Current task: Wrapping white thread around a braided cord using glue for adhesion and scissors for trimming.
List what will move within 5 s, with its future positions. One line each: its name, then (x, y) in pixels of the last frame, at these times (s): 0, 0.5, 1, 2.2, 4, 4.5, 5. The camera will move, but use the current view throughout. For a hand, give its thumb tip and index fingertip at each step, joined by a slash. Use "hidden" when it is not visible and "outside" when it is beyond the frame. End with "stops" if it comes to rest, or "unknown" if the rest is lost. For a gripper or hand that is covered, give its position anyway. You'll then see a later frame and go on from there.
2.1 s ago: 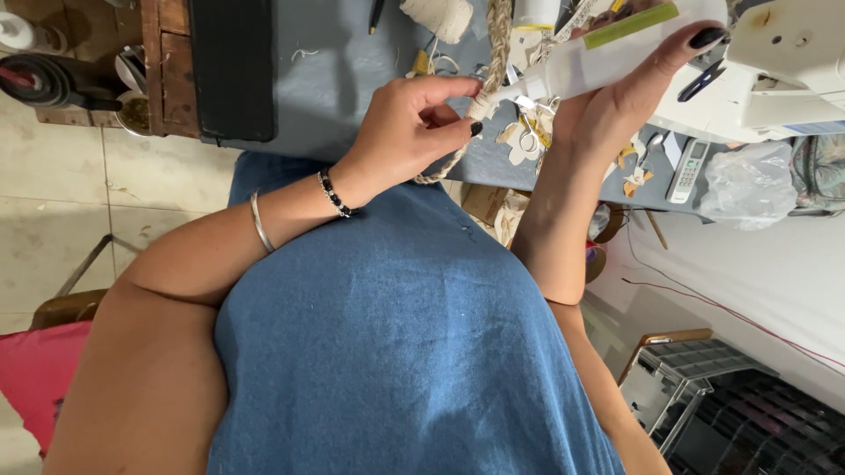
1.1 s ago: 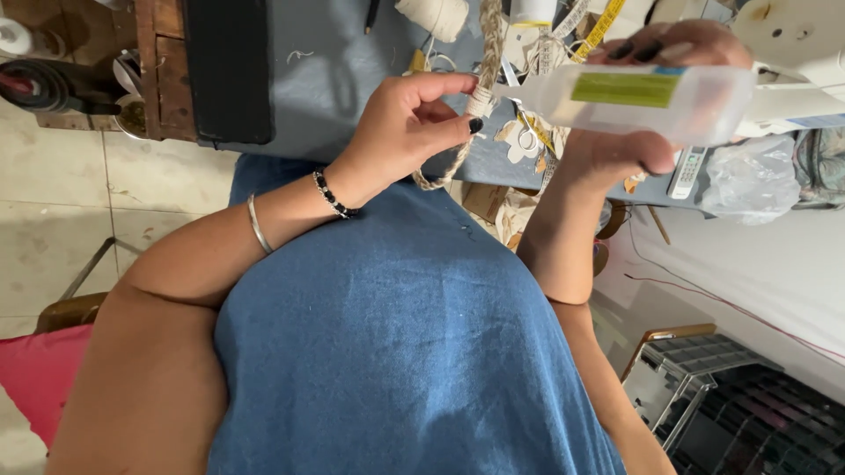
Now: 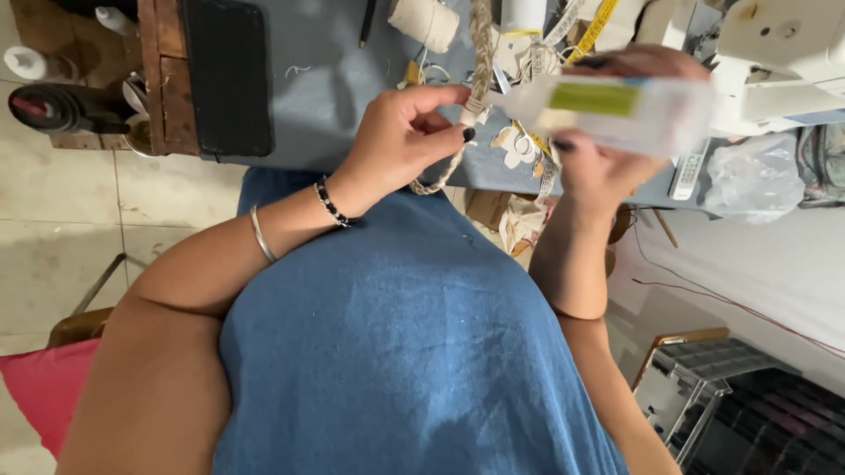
translucent glue bottle: (610, 111) (605, 118) (611, 134) (598, 155) (651, 195) (528, 144) (582, 184)
braided cord with white wrapping: (474, 108) (473, 111) (468, 117) (463, 127) (467, 124) (438, 107) (452, 108)
left hand: (467, 136)/(477, 103) (465, 138)/(471, 100) (459, 144)/(467, 107) (454, 154)/(463, 116) (460, 153)/(467, 115) (438, 137)/(436, 93) (452, 138)/(454, 98)
right hand: (573, 143)/(641, 67) (570, 140)/(639, 71) (568, 155)/(627, 88) (560, 143)/(619, 102) (668, 282)/(675, 157) (506, 140)/(529, 117) (568, 183)/(603, 180)

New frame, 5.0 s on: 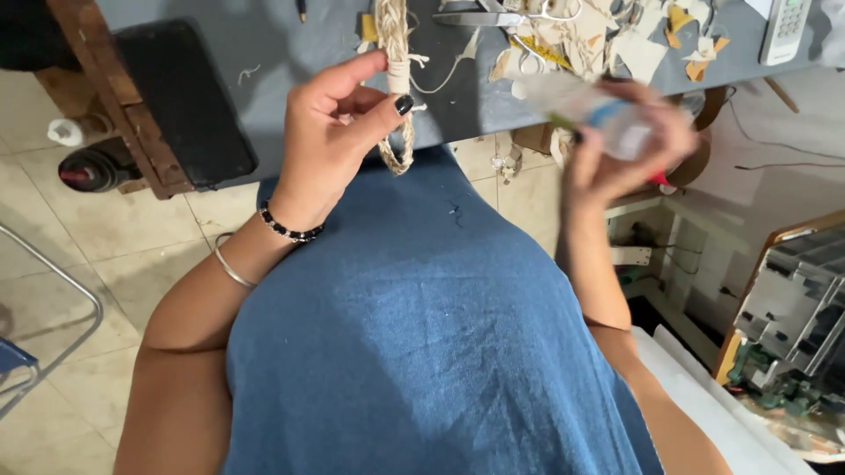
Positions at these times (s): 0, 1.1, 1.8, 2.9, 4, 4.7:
translucent glue bottle: (591, 113) (558, 120) (617, 133) (629, 126) (543, 107) (621, 66)
braided cord with white wrapping: (397, 71) (452, 56) (439, 62) (443, 65) (453, 77) (462, 96)
left hand: (407, 107)/(396, 57) (446, 97)/(440, 48) (441, 96)/(432, 46) (443, 105)/(432, 53) (454, 110)/(452, 64) (455, 128)/(457, 88)
right hand: (573, 116)/(618, 100) (534, 129)/(567, 105) (565, 126)/(604, 99) (587, 135)/(646, 105) (522, 123)/(556, 93) (564, 108)/(561, 121)

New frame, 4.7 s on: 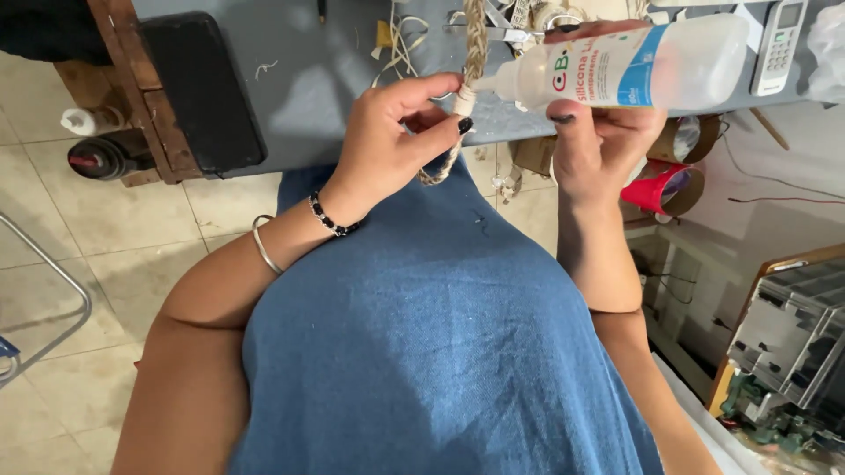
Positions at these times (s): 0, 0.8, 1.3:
translucent glue bottle: (618, 69) (621, 73) (558, 69)
braided cord with white wrapping: (467, 95) (462, 96) (459, 78)
left hand: (459, 125)/(463, 87) (457, 125)/(457, 83) (449, 119)/(453, 72)
right hand: (564, 104)/(560, 122) (563, 97)/(593, 96) (590, 107)/(597, 46)

